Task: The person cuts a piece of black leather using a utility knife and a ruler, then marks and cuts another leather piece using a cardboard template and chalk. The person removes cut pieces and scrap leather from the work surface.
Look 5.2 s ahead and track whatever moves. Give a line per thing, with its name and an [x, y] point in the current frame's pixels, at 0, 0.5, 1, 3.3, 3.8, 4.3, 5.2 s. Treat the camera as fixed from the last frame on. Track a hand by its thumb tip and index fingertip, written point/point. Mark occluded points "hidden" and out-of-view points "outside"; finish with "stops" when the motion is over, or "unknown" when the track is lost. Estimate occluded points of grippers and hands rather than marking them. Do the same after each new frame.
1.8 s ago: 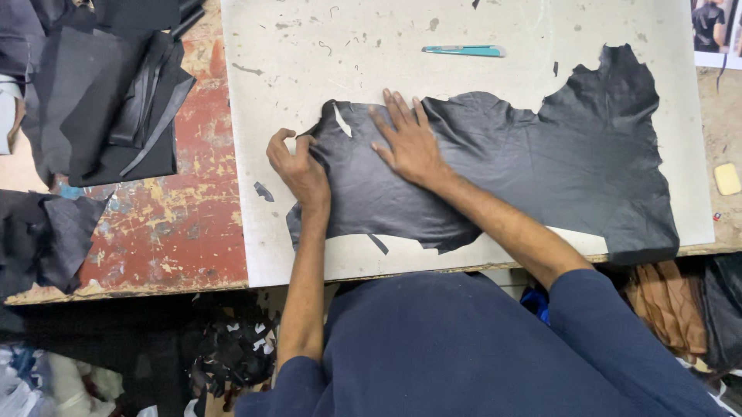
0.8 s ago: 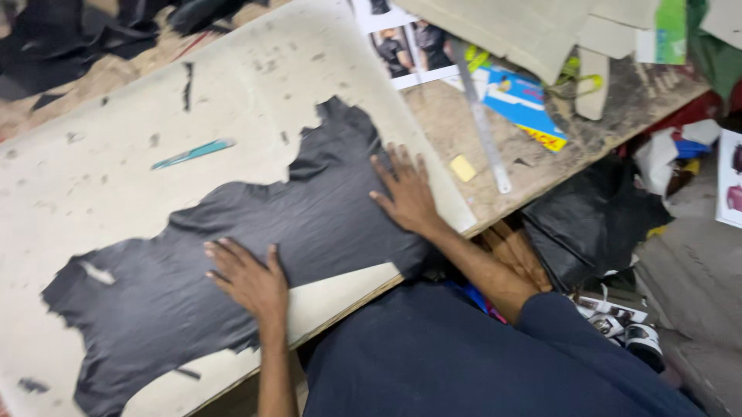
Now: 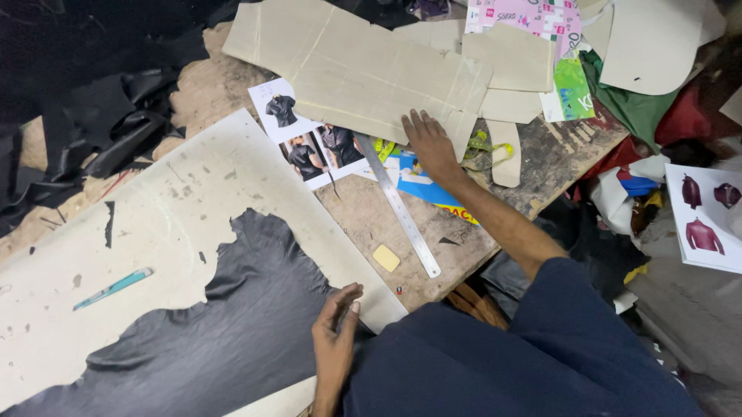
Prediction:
steel ruler: [392, 197] [392, 197] [392, 197] [392, 197] [362, 179] [348, 181] [318, 175]
large cream cardboard pattern: [354, 67] [395, 60] [431, 53] hidden hidden [555, 2] [539, 51]
beige rectangular cardboard pattern: hidden hidden hidden [398, 108] [398, 108] [398, 108] [392, 129]
left hand: [357, 308]/[356, 289] [367, 393]/[397, 376] [365, 356]/[408, 354] [403, 232]/[409, 195] [392, 223]/[389, 201] [358, 198]/[352, 179] [332, 188]/[320, 167]

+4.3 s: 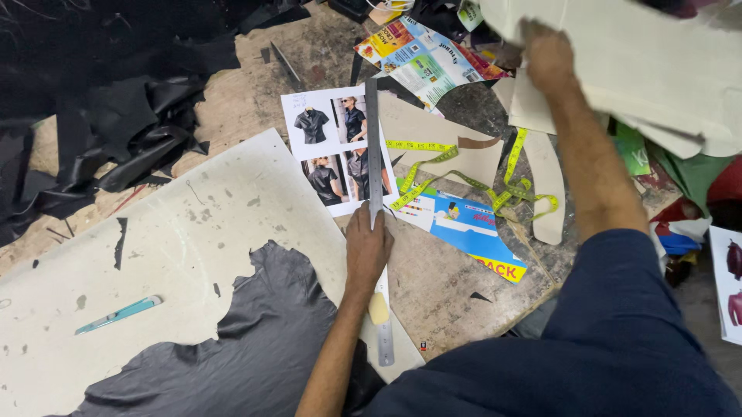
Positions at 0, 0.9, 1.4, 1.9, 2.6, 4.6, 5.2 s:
steel ruler: [377, 214] [346, 208] [348, 211] [350, 208] [348, 204] [339, 186] [339, 186]
large cream cardboard pattern: [638, 58] [609, 108] [609, 108] [609, 108] [609, 108] hidden outside
long creased cardboard pattern: hidden hidden hidden hidden hidden [554, 93] outside
beige rectangular cardboard pattern: [435, 141] [426, 159] [495, 65] [396, 115] stops
left hand: [384, 230]/[380, 210] [358, 218]/[349, 196] [359, 213]/[348, 195] [356, 211]/[343, 191] [363, 215]/[349, 200] [478, 113]/[447, 105] [619, 44]/outside
right hand: [517, 54]/[507, 20] [450, 182]/[459, 160] [520, 60]/[528, 34] [420, 232]/[421, 201] [427, 358]/[431, 324] unknown

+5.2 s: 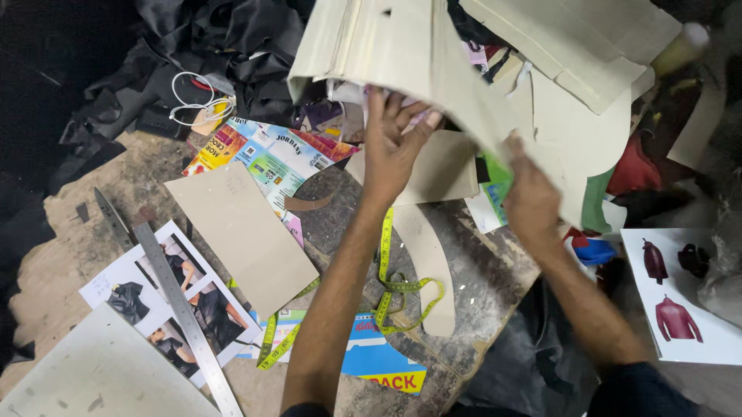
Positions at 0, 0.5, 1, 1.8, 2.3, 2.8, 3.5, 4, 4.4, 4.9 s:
green and white cardboard template: [493, 195] [493, 195] [493, 195] [487, 179] [473, 208] outside outside outside outside outside
long creased cardboard pattern: [435, 64] [661, 55] [599, 31] [586, 37] hidden hidden hidden hidden hidden hidden
small cream cardboard pattern: [438, 168] [425, 166] [470, 130] [478, 93] [444, 148] hidden hidden hidden hidden hidden
left hand: [423, 122]/[382, 79] [387, 191]/[357, 170] [451, 147]/[419, 113] [432, 139]/[390, 120] outside outside outside outside outside outside
right hand: [523, 171]/[523, 125] [634, 5]/outside [537, 43]/outside [486, 218]/[534, 173] [485, 186]/[484, 187] outside outside outside outside outside

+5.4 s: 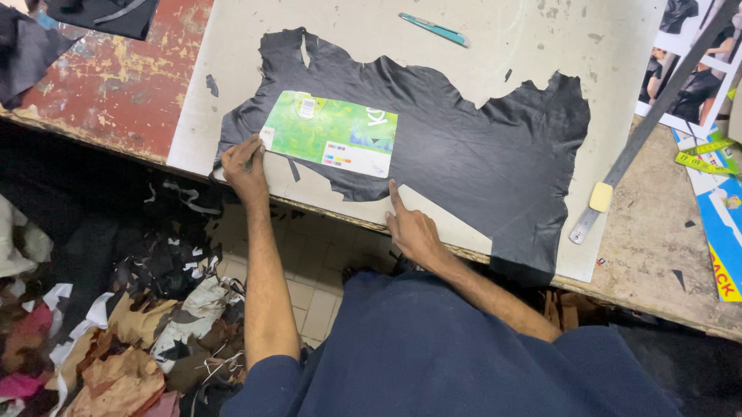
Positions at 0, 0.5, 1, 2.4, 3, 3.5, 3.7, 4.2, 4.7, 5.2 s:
yellow chalk: [601, 197] [601, 197] [601, 197] [630, 228] [435, 172] [393, 165] [369, 160] [309, 149] [249, 138] [455, 193]
left hand: [264, 145]/[260, 135] [264, 144]/[259, 135] [265, 146]/[262, 135] [262, 151]/[259, 141] [274, 137]/[272, 134] [288, 141]/[283, 123] [268, 122]/[281, 120] [272, 134]/[299, 116] stops
right hand: [387, 218]/[395, 181] [390, 211]/[390, 176] [493, 190]/[502, 164] [633, 227]/[635, 222] [433, 174]/[437, 155] [394, 170]/[392, 145] [384, 178]/[369, 162] [358, 174]/[336, 158] [276, 150]/[250, 136] [467, 203]/[458, 183]

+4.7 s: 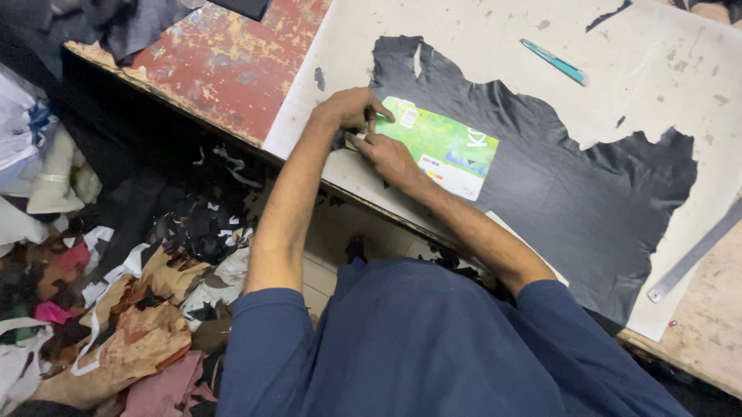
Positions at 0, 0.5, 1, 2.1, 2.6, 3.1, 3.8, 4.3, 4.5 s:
green and white cardboard template: [435, 145] [425, 145] [426, 145] [451, 157] [435, 153] stops
yellow chalk: [351, 138] [546, 231] [524, 194] hidden [386, 86] hidden hidden [429, 89] hidden
left hand: [360, 129]/[392, 119] [359, 133]/[387, 118] [377, 129]/[386, 119] [435, 177]/[409, 169] [433, 176]/[415, 128] [437, 181]/[415, 128] [438, 180]/[417, 122] stops
right hand: [367, 151]/[347, 134] [549, 240]/[545, 219] [517, 198]/[525, 177] [370, 141]/[353, 136] [410, 96]/[396, 87] [409, 103]/[385, 89] [443, 107]/[420, 93] [451, 115]/[432, 92] [433, 110]/[413, 87]

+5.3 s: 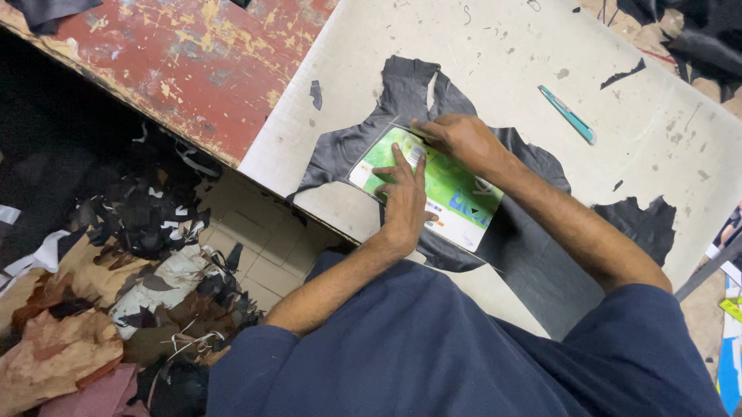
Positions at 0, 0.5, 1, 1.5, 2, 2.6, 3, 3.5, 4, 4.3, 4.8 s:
green and white cardboard template: [434, 189] [432, 189] [428, 185] [423, 177] [420, 172] [546, 246] [528, 236] [530, 236] [530, 240] stops
yellow chalk: hidden hidden hidden [541, 200] [470, 241] [579, 271] [588, 268] [585, 274] [585, 279] stops
left hand: [432, 217]/[421, 153] [433, 217]/[422, 151] [430, 214]/[420, 148] [423, 205]/[416, 143] [394, 181]/[359, 132] [572, 232]/[636, 238] [508, 267]/[527, 249] [455, 231]/[466, 220] [453, 235]/[461, 223] [454, 235]/[462, 223] [461, 235]/[466, 232]
right hand: [434, 142]/[414, 119] [459, 152]/[438, 132] [488, 176]/[471, 156] [543, 208]/[536, 185] [474, 244]/[475, 237] [579, 275]/[571, 261] [588, 270]/[589, 265] [584, 276]/[592, 272] [584, 281]/[594, 276] [586, 282]/[594, 276] [591, 284]/[600, 278]

